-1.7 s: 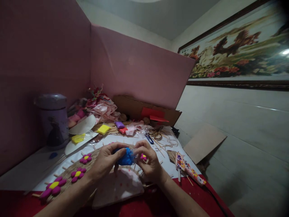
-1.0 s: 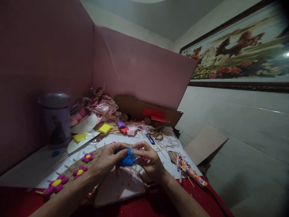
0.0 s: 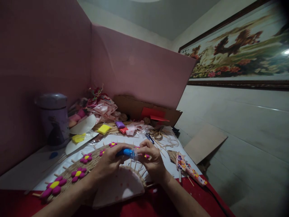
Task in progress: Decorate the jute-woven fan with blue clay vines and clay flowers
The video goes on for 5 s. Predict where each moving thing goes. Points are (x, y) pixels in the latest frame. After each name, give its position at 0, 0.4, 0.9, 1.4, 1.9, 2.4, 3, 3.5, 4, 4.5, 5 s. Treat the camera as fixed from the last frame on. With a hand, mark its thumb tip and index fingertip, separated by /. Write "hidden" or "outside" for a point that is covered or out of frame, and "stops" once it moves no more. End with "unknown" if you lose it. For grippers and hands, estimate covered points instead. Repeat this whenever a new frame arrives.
plastic packet of blue clay: (129, 153) (127, 155) (126, 158) (126, 156) (126, 158) (125, 157) (122, 159) (124, 161) (124, 155) (125, 153) (126, 151)
small lump of blue clay: hidden hidden hidden hidden hidden hidden hidden hidden (144, 145) (140, 150) (146, 156)
left hand: (131, 155)/(134, 149) (132, 153)/(134, 151) (131, 154)/(132, 154) (130, 151)/(129, 152) (130, 151)/(128, 152) (128, 151)/(126, 152) (129, 154)/(126, 154) (130, 153)/(126, 157) (127, 149)/(124, 153) (129, 148)/(127, 150) (129, 148)/(127, 149)
right hand: (136, 156)/(134, 154) (138, 155)/(133, 153) (134, 161)/(131, 156) (136, 158)/(131, 152) (134, 163)/(131, 159) (136, 159)/(131, 152) (133, 160)/(126, 159) (133, 161)/(128, 162) (145, 145)/(143, 145) (142, 150)/(137, 148) (139, 153)/(135, 151)

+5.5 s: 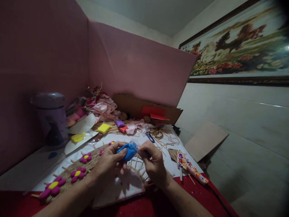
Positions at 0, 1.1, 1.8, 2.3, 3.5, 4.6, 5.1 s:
plastic packet of blue clay: (129, 151) (125, 159) (126, 158) (126, 158) (127, 155) (125, 154) (127, 158)
small lump of blue clay: (147, 154) (145, 159) (151, 158) (149, 160) stops
left hand: (129, 148)/(128, 148) (136, 159)/(135, 160) (132, 155)/(134, 155) (134, 156)/(134, 154) (131, 159)/(133, 155) (131, 157)/(131, 157) (133, 153)/(135, 152)
right hand: (140, 151)/(139, 156) (134, 161)/(127, 152) (138, 157)/(135, 155) (136, 160)/(135, 156) (137, 159)/(136, 156) (134, 162)/(131, 153) (134, 163)/(131, 151)

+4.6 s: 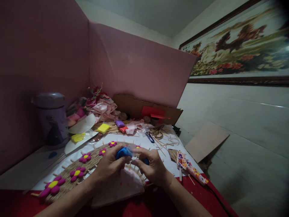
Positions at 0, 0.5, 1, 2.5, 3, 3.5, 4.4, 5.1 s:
plastic packet of blue clay: (124, 154) (126, 158) (126, 158) (123, 155) (122, 155) (122, 155) (128, 162) (130, 158)
small lump of blue clay: (145, 161) (146, 161) (146, 161) (146, 145) (144, 146) (148, 145) (145, 155) hidden
left hand: (130, 157)/(130, 157) (131, 152)/(134, 152) (131, 151)/(134, 155) (126, 145)/(125, 155) (127, 146)/(126, 154) (127, 145)/(127, 153) (134, 157)/(136, 155) (135, 159)/(136, 156)
right hand: (133, 162)/(130, 153) (133, 163)/(130, 150) (133, 164)/(130, 152) (143, 144)/(144, 143) (144, 145)/(141, 143) (148, 148)/(144, 142) (138, 156)/(138, 157) (137, 160)/(134, 159)

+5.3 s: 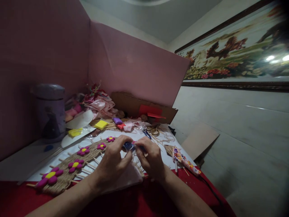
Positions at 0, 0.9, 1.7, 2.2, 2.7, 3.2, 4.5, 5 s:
plastic packet of blue clay: (129, 147) (134, 153) (130, 150) (130, 151) (130, 153) (129, 150) (132, 155) (132, 151)
small lump of blue clay: hidden hidden (136, 148) (133, 146) (133, 145) (133, 152) (138, 142) (150, 138)
left hand: (130, 149)/(134, 145) (136, 145)/(138, 146) (130, 142)/(132, 147) (131, 143)/(130, 151) (132, 142)/(131, 152) (130, 140)/(129, 149) (132, 142)/(132, 148) (131, 140)/(131, 147)
right hand: (137, 148)/(134, 147) (142, 141)/(139, 144) (135, 151)/(133, 144) (134, 149)/(132, 147) (135, 148)/(133, 146) (134, 154)/(134, 152) (138, 144)/(138, 145) (150, 137)/(149, 139)

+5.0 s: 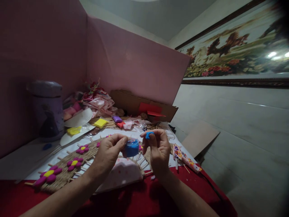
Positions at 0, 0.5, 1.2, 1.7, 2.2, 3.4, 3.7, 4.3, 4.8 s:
plastic packet of blue clay: (131, 148) (130, 140) (129, 137) (130, 143) (130, 145) (130, 145) (129, 149) stops
small lump of blue clay: (149, 135) (145, 142) (143, 146) (142, 151) (139, 150) hidden hidden (147, 139) (134, 146)
left hand: (130, 137)/(130, 144) (125, 136)/(126, 138) (128, 146)/(132, 139) (127, 144)/(131, 142) (126, 141)/(128, 143) (129, 139)/(134, 143) (131, 142)/(129, 148) (129, 140)/(131, 140) (131, 139)/(131, 142)
right hand: (150, 134)/(148, 136) (137, 138)/(138, 142) (136, 142)/(136, 144) (134, 147)/(135, 151) (131, 148)/(134, 143) (139, 142)/(135, 145) (137, 143)/(135, 146) (146, 143)/(144, 134) (136, 149)/(133, 145)

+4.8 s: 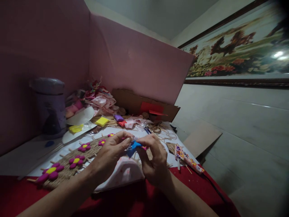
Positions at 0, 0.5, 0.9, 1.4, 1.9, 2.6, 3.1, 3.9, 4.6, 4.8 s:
plastic packet of blue clay: (131, 149) (130, 146) (132, 146) (132, 145) (131, 138) (137, 141) (132, 138) (130, 145) (130, 147) (130, 149)
small lump of blue clay: (137, 145) (140, 139) (140, 138) (143, 137) hidden hidden hidden (149, 138) (149, 141) (149, 142)
left hand: (133, 137)/(134, 141) (133, 137)/(133, 142) (134, 138)/(133, 143) (133, 137)/(133, 142) (128, 133)/(128, 134) (130, 137)/(130, 136) (126, 136)/(125, 136) (129, 136)/(129, 136) (129, 135)/(129, 138) (131, 138)/(130, 141)
right hand: (139, 148)/(136, 143) (139, 142)/(138, 141) (139, 140)/(138, 140) (142, 140)/(141, 140) unknown

